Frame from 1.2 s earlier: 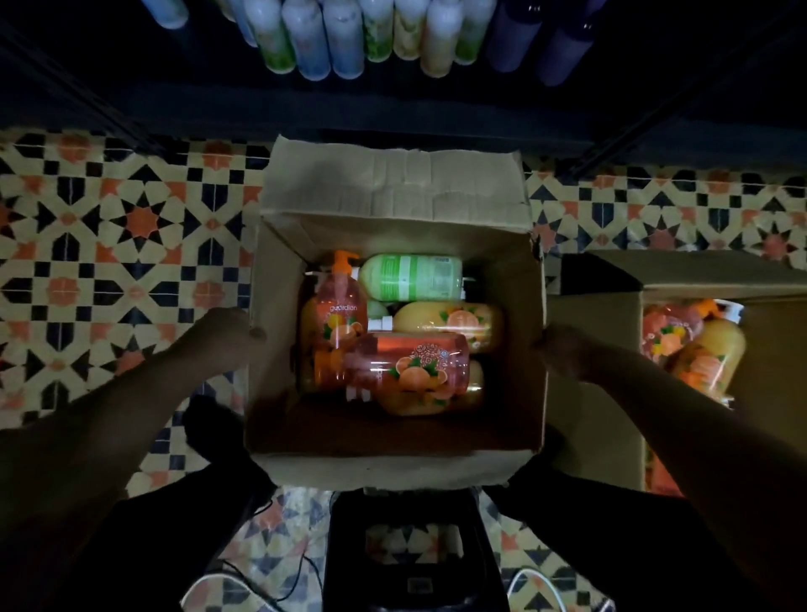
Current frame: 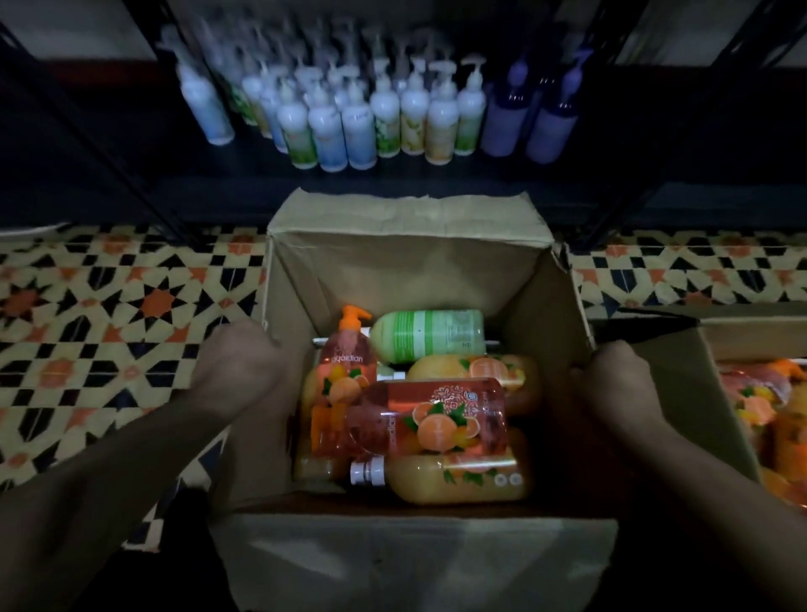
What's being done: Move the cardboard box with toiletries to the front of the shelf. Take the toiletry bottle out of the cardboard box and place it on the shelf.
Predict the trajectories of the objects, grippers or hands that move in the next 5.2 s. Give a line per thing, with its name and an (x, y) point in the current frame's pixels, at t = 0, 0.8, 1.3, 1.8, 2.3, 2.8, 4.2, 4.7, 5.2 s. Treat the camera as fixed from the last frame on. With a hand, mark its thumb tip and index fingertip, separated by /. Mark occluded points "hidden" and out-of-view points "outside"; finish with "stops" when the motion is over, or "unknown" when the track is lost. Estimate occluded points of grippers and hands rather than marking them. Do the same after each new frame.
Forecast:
pink soap bottle with orange pump: (344, 371) (344, 371) (344, 371) (345, 388) (345, 386) (333, 350) outside outside outside
pink soap bottle with orange pump: (422, 419) (422, 419) (422, 419) (429, 418) (445, 418) (483, 381) outside outside outside
left hand: (273, 337)/(264, 360) (255, 341)/(250, 349) (335, 311)/(318, 295) (381, 369)/(352, 374) (385, 385)/(352, 380) (375, 356)/(329, 335) outside outside outside
right hand: (569, 370)/(574, 371) (582, 361)/(577, 364) (411, 427)/(398, 341) (462, 456)/(434, 376) (467, 458)/(452, 382) (476, 433)/(494, 355) outside outside outside

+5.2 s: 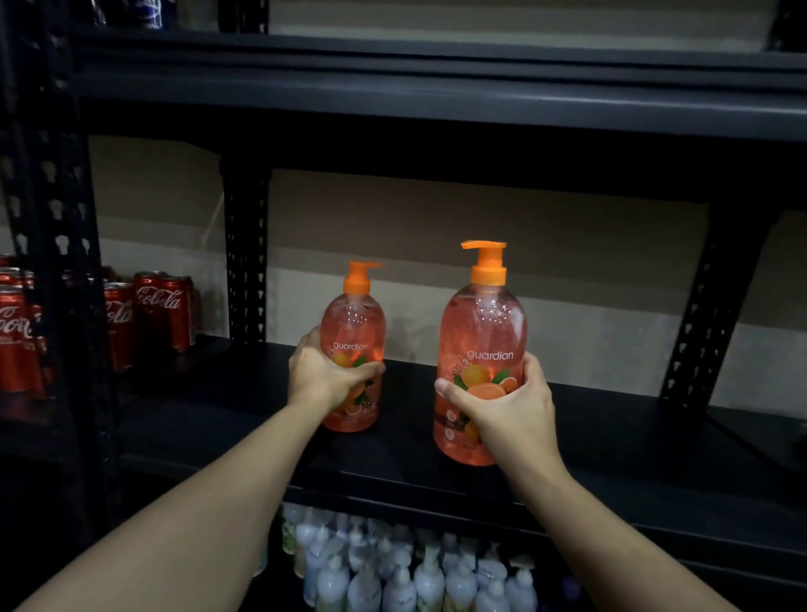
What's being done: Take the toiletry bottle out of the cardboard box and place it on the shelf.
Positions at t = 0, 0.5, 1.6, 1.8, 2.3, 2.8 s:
pink soap bottle with orange pump: (479, 368) (466, 334) (428, 361) (423, 360) stops
right hand: (438, 385)/(492, 348) (426, 348)/(482, 322) (397, 374)/(449, 348) (392, 373)/(442, 352) stops

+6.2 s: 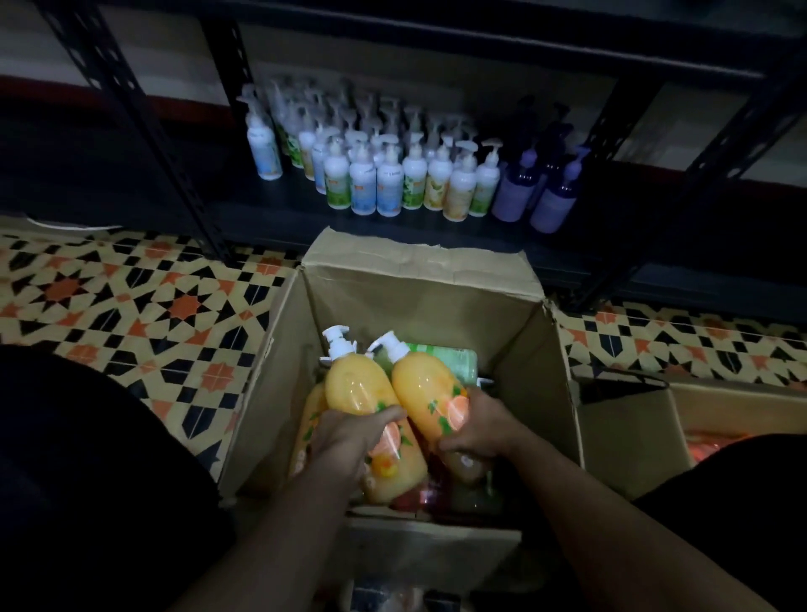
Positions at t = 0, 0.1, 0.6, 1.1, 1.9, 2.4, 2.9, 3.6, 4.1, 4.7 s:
yellow peach soap bottle with white pump: (372, 423) (371, 397) (320, 146) outside outside outside outside outside stops
yellow peach soap bottle with white pump: (435, 406) (438, 385) (438, 133) outside outside outside outside outside outside outside
left hand: (416, 403)/(368, 417) (411, 384)/(362, 397) (379, 144)/(285, 109) outside outside outside outside outside outside outside
right hand: (430, 448)/(454, 396) (428, 424)/(457, 374) (380, 198)/(463, 126) outside outside outside outside outside outside outside

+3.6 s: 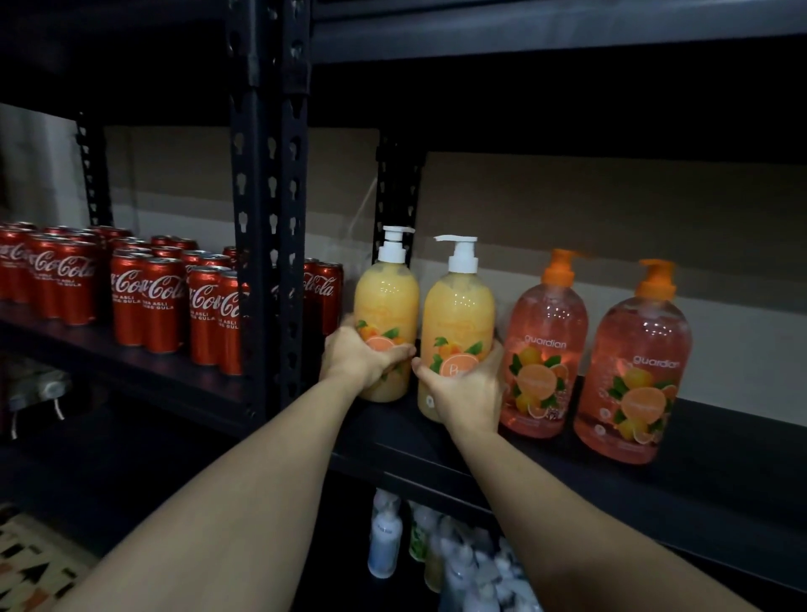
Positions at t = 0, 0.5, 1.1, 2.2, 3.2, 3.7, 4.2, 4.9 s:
yellow peach soap bottle with white pump: (385, 326) (384, 325) (384, 326) (383, 327) (483, 472) hidden hidden hidden
left hand: (415, 348)/(363, 325) (413, 371)/(371, 345) (414, 372)/(370, 343) (406, 392)/(352, 370) unknown
right hand: (415, 358)/(492, 336) (414, 382)/(477, 374) (417, 375)/(480, 367) (425, 391)/(485, 389) unknown

